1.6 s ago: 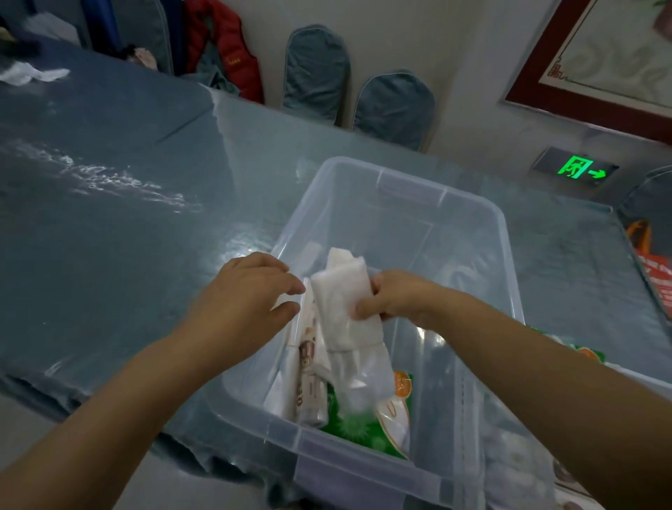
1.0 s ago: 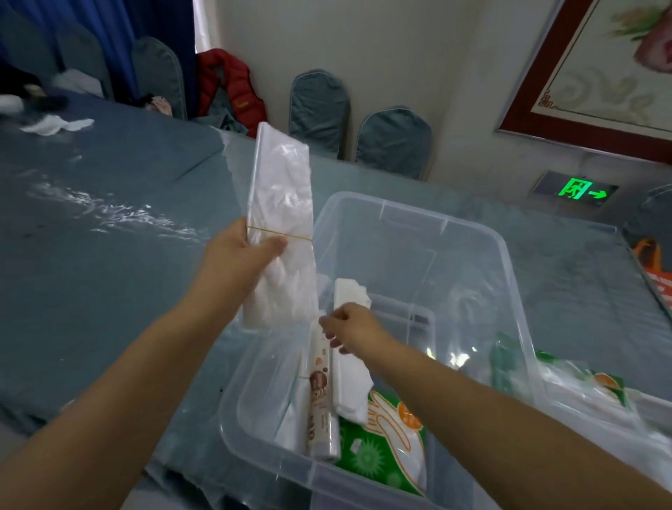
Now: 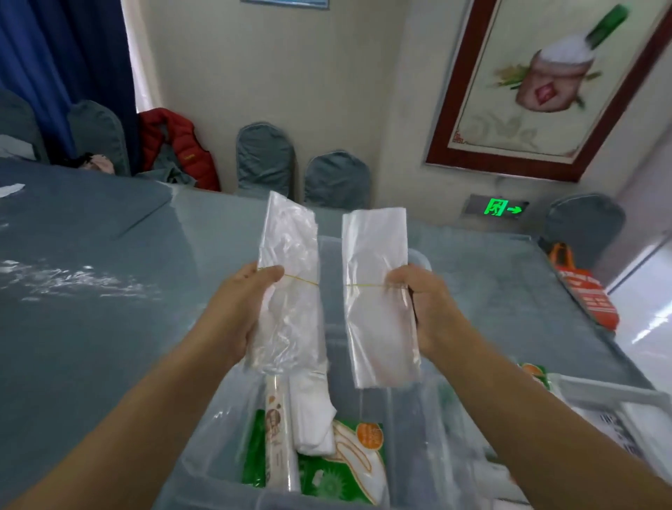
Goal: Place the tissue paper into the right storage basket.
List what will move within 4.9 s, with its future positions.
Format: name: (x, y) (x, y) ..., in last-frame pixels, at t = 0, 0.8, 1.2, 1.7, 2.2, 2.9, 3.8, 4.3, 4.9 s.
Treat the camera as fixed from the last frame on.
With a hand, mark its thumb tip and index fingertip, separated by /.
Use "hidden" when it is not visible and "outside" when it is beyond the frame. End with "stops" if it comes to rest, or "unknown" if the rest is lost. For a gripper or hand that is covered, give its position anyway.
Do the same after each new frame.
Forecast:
crinkled white plastic bundle with rubber band: (289, 284) (618, 377) outside outside outside outside outside (640, 502) (640, 502)
smooth white plastic bundle with rubber band: (379, 294) outside outside outside outside outside outside hidden hidden
left hand: (279, 269)/(284, 272) (632, 388)/(623, 368) outside/(662, 441) (647, 500)/outside (653, 490)/(664, 501) (634, 476)/(655, 488) (627, 476)/(656, 473) (635, 436)/(651, 427) (442, 344)/(418, 337)
right hand: (384, 283)/(382, 278) (620, 359)/(599, 363) outside outside outside (657, 496)/(648, 488) outside/(655, 507) outside/(666, 431) (542, 345)/(533, 346)

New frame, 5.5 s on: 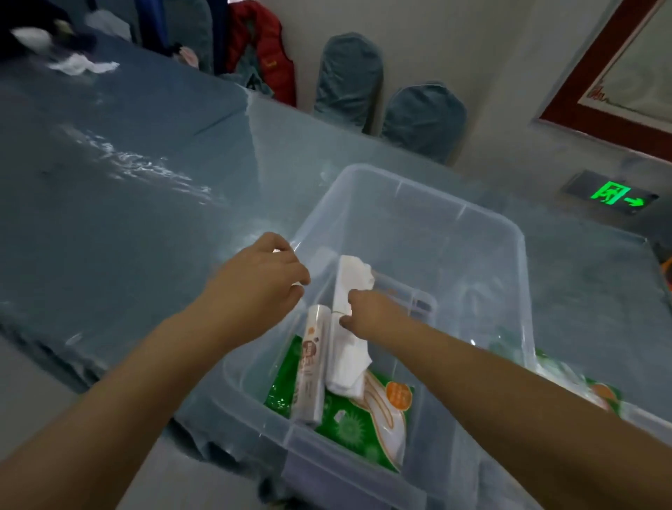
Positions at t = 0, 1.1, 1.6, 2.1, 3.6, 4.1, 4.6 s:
long white folded bundle with rubber band: (350, 324) (390, 326) (505, 281) outside outside outside outside
left hand: (302, 283)/(310, 277) (307, 282)/(309, 276) (510, 308)/(482, 278) outside outside outside outside
right hand: (342, 315)/(352, 306) (383, 318)/(392, 309) (517, 281)/(526, 275) outside outside outside outside

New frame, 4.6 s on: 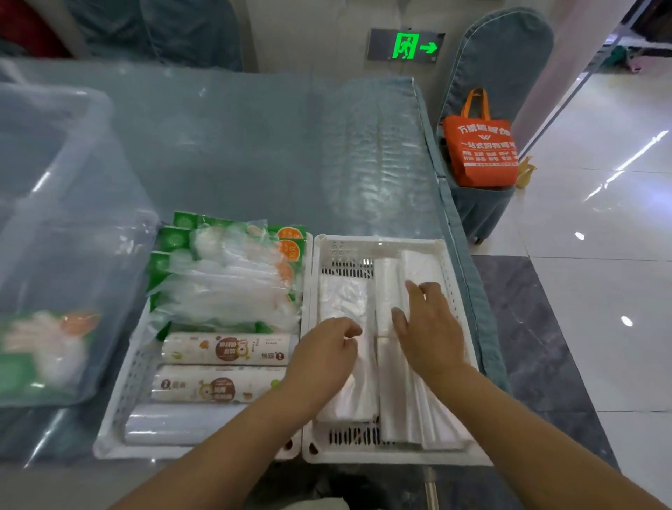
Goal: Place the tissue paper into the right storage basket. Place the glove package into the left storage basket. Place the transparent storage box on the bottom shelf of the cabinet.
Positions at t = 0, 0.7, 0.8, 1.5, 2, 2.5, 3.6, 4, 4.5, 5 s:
clear disposable plastic gloves: (229, 282) (227, 276) (224, 280) (223, 291) (224, 300) (214, 297) (153, 337) stops
transparent plastic storage box: (61, 247) (61, 247) (61, 247) (61, 247) (61, 247) (61, 247) (61, 247) (61, 247) (61, 247) (91, 250)
left hand: (350, 334)/(362, 323) (176, 300)/(178, 287) (173, 298)/(171, 291) (174, 281)/(174, 249) (194, 313)/(213, 288) (174, 332)/(183, 300) (121, 437)/(128, 416) (111, 438)/(119, 425) outside outside
right hand: (396, 307)/(408, 285) (237, 288)/(239, 288) (235, 284)/(237, 290) (239, 267)/(245, 258) (247, 317)/(236, 286) (249, 316)/(246, 288) (246, 420)/(271, 379) (231, 428)/(251, 384) outside/(18, 342) outside

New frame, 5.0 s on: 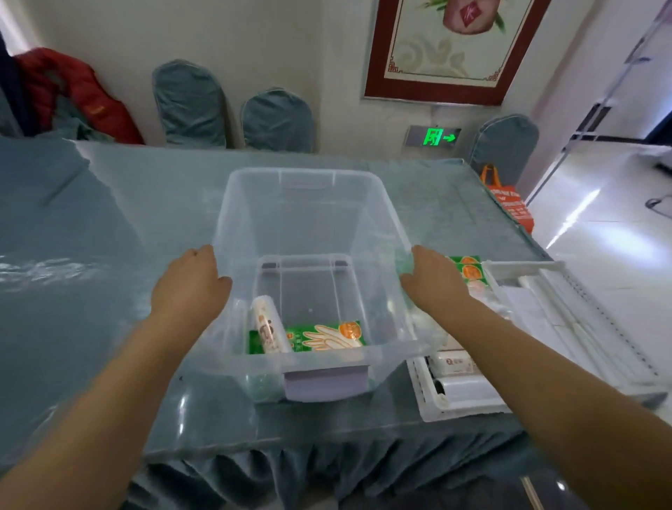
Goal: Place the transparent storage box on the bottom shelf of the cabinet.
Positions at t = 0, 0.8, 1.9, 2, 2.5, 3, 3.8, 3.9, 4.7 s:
transparent plastic storage box: (313, 284) (510, 252) outside outside outside outside outside outside outside
left hand: (219, 279)/(206, 268) (438, 186)/(435, 159) outside outside outside outside outside outside outside
right hand: (408, 274)/(414, 267) outside outside outside outside outside outside outside outside

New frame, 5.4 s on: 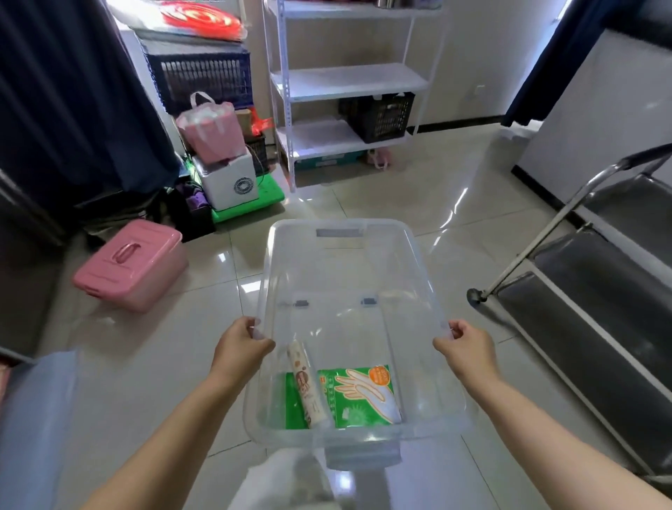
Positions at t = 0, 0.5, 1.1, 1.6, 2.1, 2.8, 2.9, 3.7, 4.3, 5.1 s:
transparent plastic storage box: (349, 336) (351, 175) (366, 106) (346, 91) (340, 115) (338, 170) stops
transparent plastic box lid: hidden hidden hidden hidden (331, 133) (331, 133) (331, 133) (331, 133) (331, 130) (334, 165)
left hand: (271, 343)/(261, 323) (302, 189)/(299, 180) (331, 122)/(326, 118) (318, 108)/(313, 106) (316, 132)/(313, 131) (319, 189)/(315, 186) (318, 191)/(315, 188) (328, 148)/(325, 150) (324, 148)/(323, 146) (326, 192)/(323, 196)
right hand: (436, 344)/(437, 338) (409, 192)/(409, 188) (404, 119)/(403, 114) (377, 101)/(376, 97) (367, 125)/(367, 123) (360, 175)/(361, 173) (360, 178)/(361, 177) (350, 157)/(351, 156) (354, 155)/(354, 153) (364, 181)/(364, 179)

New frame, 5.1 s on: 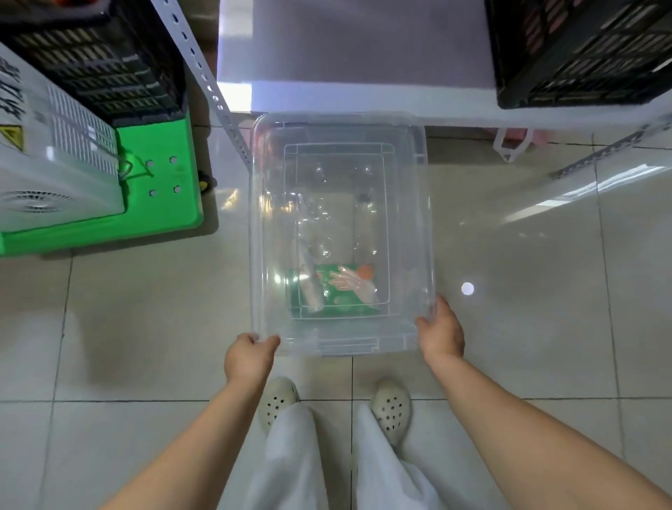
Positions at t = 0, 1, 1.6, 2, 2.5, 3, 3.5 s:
transparent plastic storage box: (338, 247) (362, 265) (439, 128) (382, 79) (356, 20) outside outside
transparent plastic box lid: (341, 233) (361, 256) (451, 92) (387, 37) outside outside outside
left hand: (273, 339)/(261, 344) (271, 337)/(275, 336) (276, 225)/(270, 241) (219, 177)/(217, 196) (206, 62)/(211, 57) (264, 82)/(265, 92) outside
right hand: (423, 319)/(428, 299) (455, 320)/(453, 319) (575, 228)/(581, 226) (531, 182)/(536, 180) (477, 67)/(480, 77) (459, 72)/(464, 106) outside

